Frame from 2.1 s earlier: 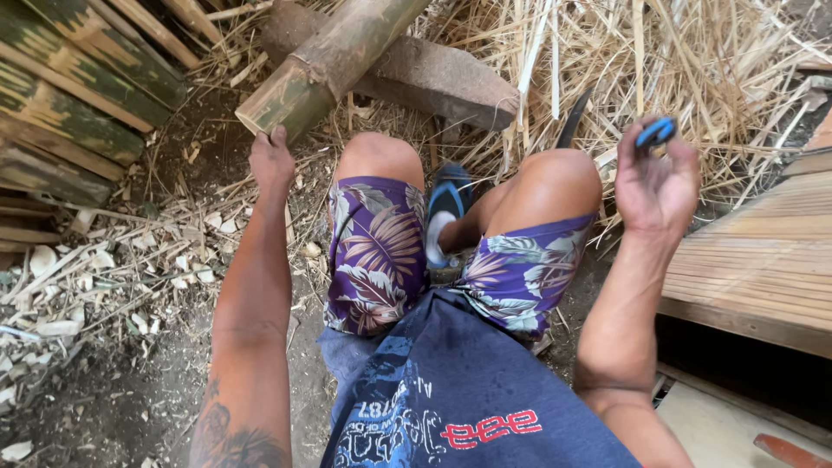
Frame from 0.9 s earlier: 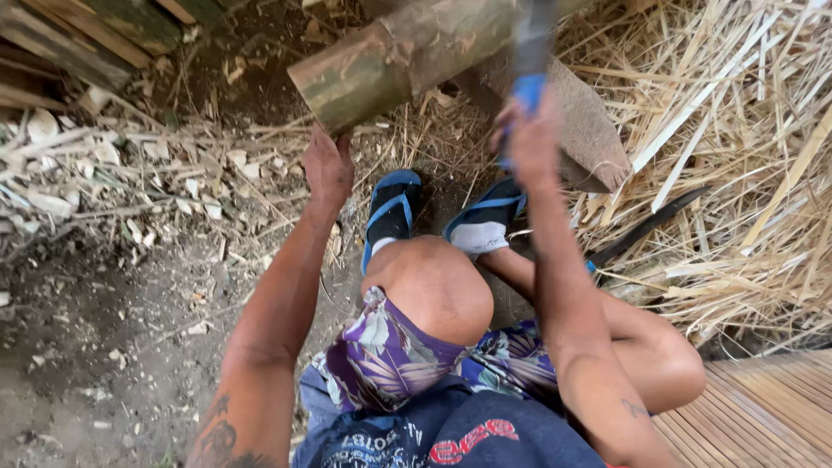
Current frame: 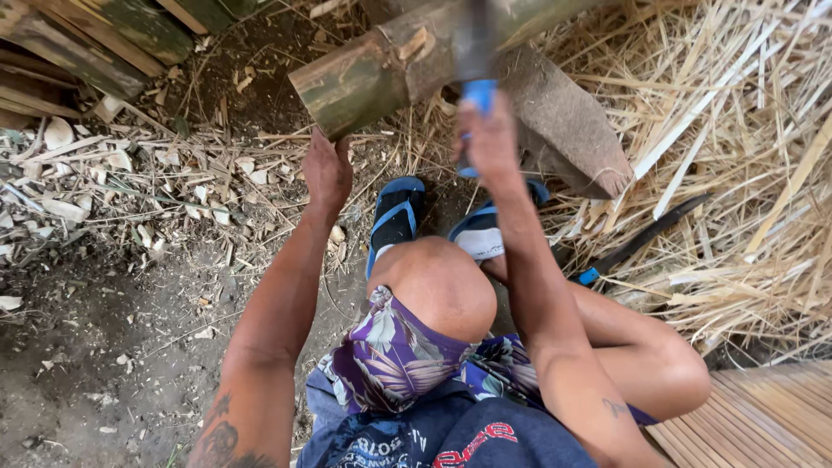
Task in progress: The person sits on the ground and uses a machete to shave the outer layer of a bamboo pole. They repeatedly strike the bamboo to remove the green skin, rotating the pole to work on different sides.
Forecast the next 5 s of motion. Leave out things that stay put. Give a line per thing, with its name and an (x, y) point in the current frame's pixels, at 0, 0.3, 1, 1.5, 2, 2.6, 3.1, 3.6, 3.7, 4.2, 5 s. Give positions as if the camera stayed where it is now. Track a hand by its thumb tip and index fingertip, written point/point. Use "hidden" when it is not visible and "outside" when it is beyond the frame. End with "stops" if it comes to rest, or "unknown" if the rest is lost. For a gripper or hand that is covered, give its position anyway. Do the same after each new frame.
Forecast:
thick bamboo pole: (429, 45) (428, 42) (427, 42) (422, 41) (417, 43) (419, 42) (432, 53) (431, 53) (432, 51) (442, 42) (415, 62)
machete with blue handle: (476, 45) (436, 62) (524, 31) (524, 33) (531, 24) (484, 42) (589, 45) (569, 33) (553, 37) (404, 64) (438, 56)
left hand: (347, 133)/(329, 123) (348, 130)/(328, 121) (337, 133)/(318, 121) (330, 133)/(315, 127) (328, 133)/(308, 120) (332, 129)/(319, 129) (345, 148)/(327, 130) (347, 143)/(323, 128) (347, 143)/(324, 126) (346, 139)/(326, 131) (340, 146)/(327, 133)
right hand: (467, 104)/(470, 103) (467, 88)/(457, 91) (498, 78)/(500, 91) (496, 83)/(502, 89) (502, 72)/(503, 80) (422, 101)/(424, 101) (555, 86)/(576, 72) (522, 71)/(538, 68) (501, 77)/(518, 68) (405, 130)/(408, 110) (446, 111)/(444, 117)

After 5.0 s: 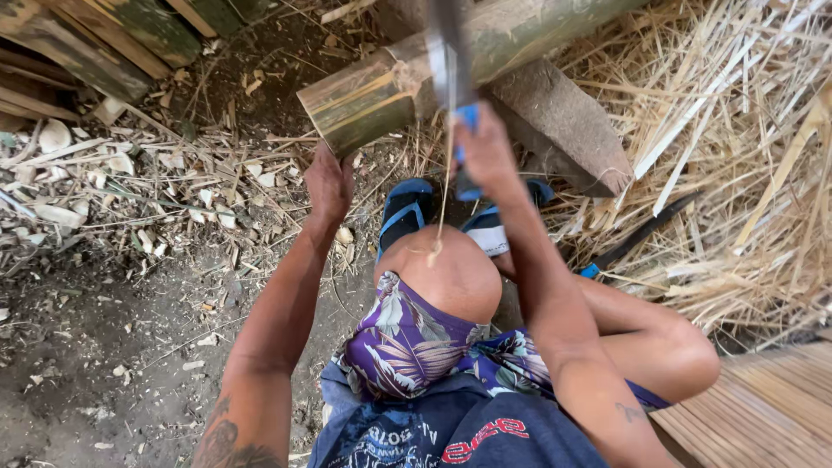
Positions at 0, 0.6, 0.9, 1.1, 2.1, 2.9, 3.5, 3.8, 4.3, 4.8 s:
thick bamboo pole: (426, 68) (472, 65) (439, 45) (470, 29) (600, 138) (580, 135) (586, 145) stops
machete with blue handle: (451, 62) (411, 70) (581, 88) (599, 117) (541, 200) (539, 208) (694, 191) (598, 185) (600, 184) (668, 184)
left hand: (350, 150)/(338, 137) (369, 154)/(354, 143) (339, 121)/(330, 112) (344, 100)/(340, 106) (526, 219)/(518, 196) (511, 210)/(494, 207) (519, 219)/(498, 215) (518, 222)/(506, 218) (511, 214)/(499, 218) (516, 219)/(501, 218)
right hand: (458, 116)/(455, 122) (424, 143)/(433, 142) (561, 158)/(575, 159) (579, 192)/(590, 196) (563, 253)/(593, 249) (574, 259)/(602, 256) (689, 241)/(680, 259) (593, 244)/(618, 244) (602, 246)/(627, 254) (671, 241)/(667, 259)

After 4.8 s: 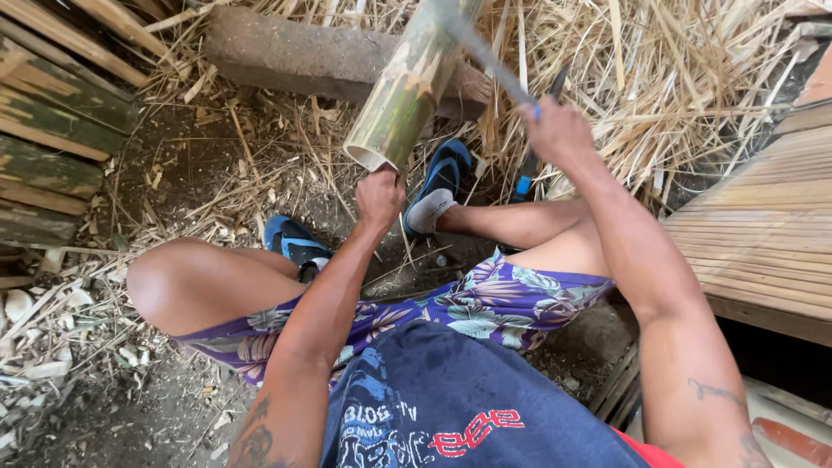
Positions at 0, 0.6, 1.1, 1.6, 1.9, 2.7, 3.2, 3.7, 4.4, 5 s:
thick bamboo pole: (413, 78) (409, 75) (419, 85) (422, 80) (420, 84) (413, 84) (400, 90) (405, 81) (394, 93) (392, 92)
machete with blue handle: (491, 62) (430, 97) (452, 90) (416, 154) (483, 70) (428, 118) (491, 68) (415, 109) (443, 89) (471, 70)
left hand: (406, 173)/(397, 180) (402, 170)/(394, 175) (412, 178)/(404, 181) (412, 175)/(407, 171) (380, 173)/(382, 173) (345, 159)/(350, 137) (345, 162)/(349, 147) (357, 160)/(353, 146) (355, 162)/(356, 144) (348, 152)/(354, 148)
right hand: (526, 105)/(542, 123) (473, 138)/(504, 135) (491, 133)/(516, 132) (474, 157)/(499, 153) (511, 114)/(531, 124) (460, 165)/(488, 161) (505, 109)/(520, 125) (447, 160)/(474, 157) (475, 134)/(496, 145) (473, 120)/(493, 132)

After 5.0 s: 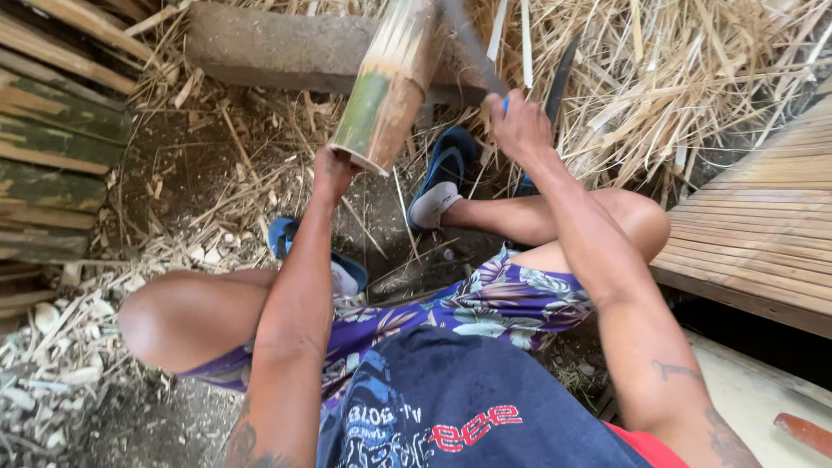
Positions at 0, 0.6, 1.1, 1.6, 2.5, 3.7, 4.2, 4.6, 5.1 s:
thick bamboo pole: (394, 78) (419, 74) (408, 73) (409, 83) (410, 79) (409, 79) (409, 74) (398, 82) (391, 83)
machete with blue handle: (476, 52) (395, 154) (417, 118) (482, 57) (415, 130) (431, 109) (497, 51) (416, 103) (421, 107)
left hand: (350, 143)/(357, 139) (363, 152)/(368, 139) (352, 156)/(357, 138) (362, 155)/(361, 136) (369, 158)/(366, 144) (368, 157)/(374, 150) (357, 152)/(344, 126) (349, 156)/(349, 136) (330, 146)/(344, 139)
right hand: (479, 106)/(501, 117) (448, 184)/(473, 166) (464, 166)/(488, 155) (492, 109)/(510, 124) (467, 167)/(495, 154) (474, 145)/(502, 141) (521, 103)/(533, 119) (454, 144)/(481, 141) (459, 153)/(485, 156)

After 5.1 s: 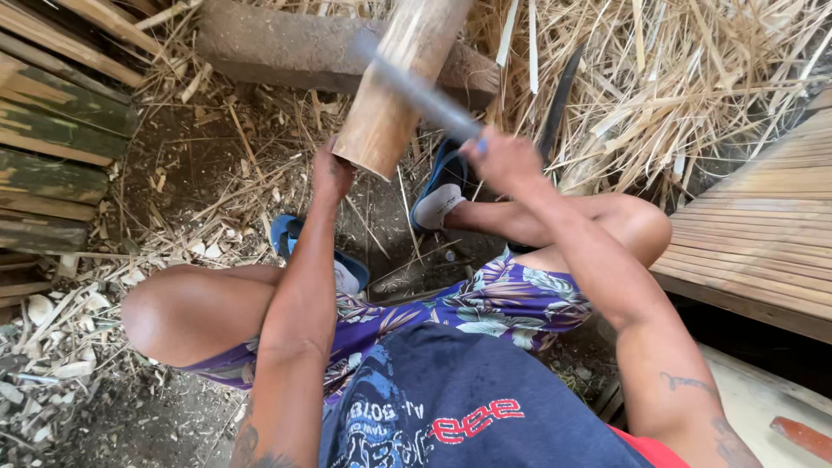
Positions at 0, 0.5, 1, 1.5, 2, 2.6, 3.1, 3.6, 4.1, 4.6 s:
thick bamboo pole: (399, 75) (392, 81) (418, 70) (420, 78) (416, 62) (412, 78) (417, 72) (409, 73) (398, 70) (398, 70)
machete with blue handle: (429, 99) (484, 52) (404, 143) (487, 56) (406, 154) (495, 52) (422, 111) (521, 50) (407, 109) (389, 148)
left hand: (336, 136)/(350, 130) (330, 131)/(346, 126) (369, 154)/(366, 130) (363, 157)/(365, 131) (332, 136)/(353, 131) (365, 156)/(372, 146) (350, 154)/(357, 124) (351, 155)/(355, 127) (355, 163)/(349, 135) (335, 143)/(349, 139)
right hand: (465, 146)/(491, 150) (497, 85)/(508, 107) (454, 173)/(483, 162) (497, 112)/(517, 126) (461, 157)/(485, 154) (512, 102)/(527, 117) (456, 162)/(482, 155) (508, 96)/(515, 114) (453, 154)/(479, 155) (441, 181)/(468, 167)

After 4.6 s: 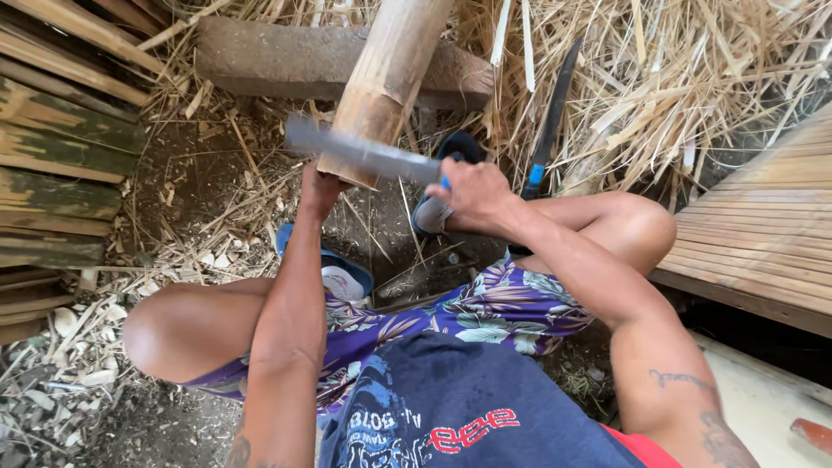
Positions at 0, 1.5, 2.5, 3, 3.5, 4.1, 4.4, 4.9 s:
thick bamboo pole: (386, 81) (395, 79) (390, 77) (383, 84) (422, 25) (453, 63) (407, 70) (278, 167)
machete with blue handle: (380, 157) (414, 105) (444, 83) (487, 70) (466, 61) (496, 49) (455, 38) (377, 66)
left hand: (329, 155)/(343, 151) (346, 168)/(340, 145) (350, 164)/(343, 144) (342, 174)/(340, 157) (355, 96)/(336, 59) (415, 105)/(425, 111) (371, 105)/(369, 121) (222, 266)/(186, 230)
right hand: (433, 186)/(459, 171) (454, 148)/(479, 147) (466, 129)/(489, 138) (485, 99)/(487, 116) (458, 119)/(465, 135) (468, 114)/(477, 130) (445, 119)/(447, 127) (394, 131)/(399, 139)

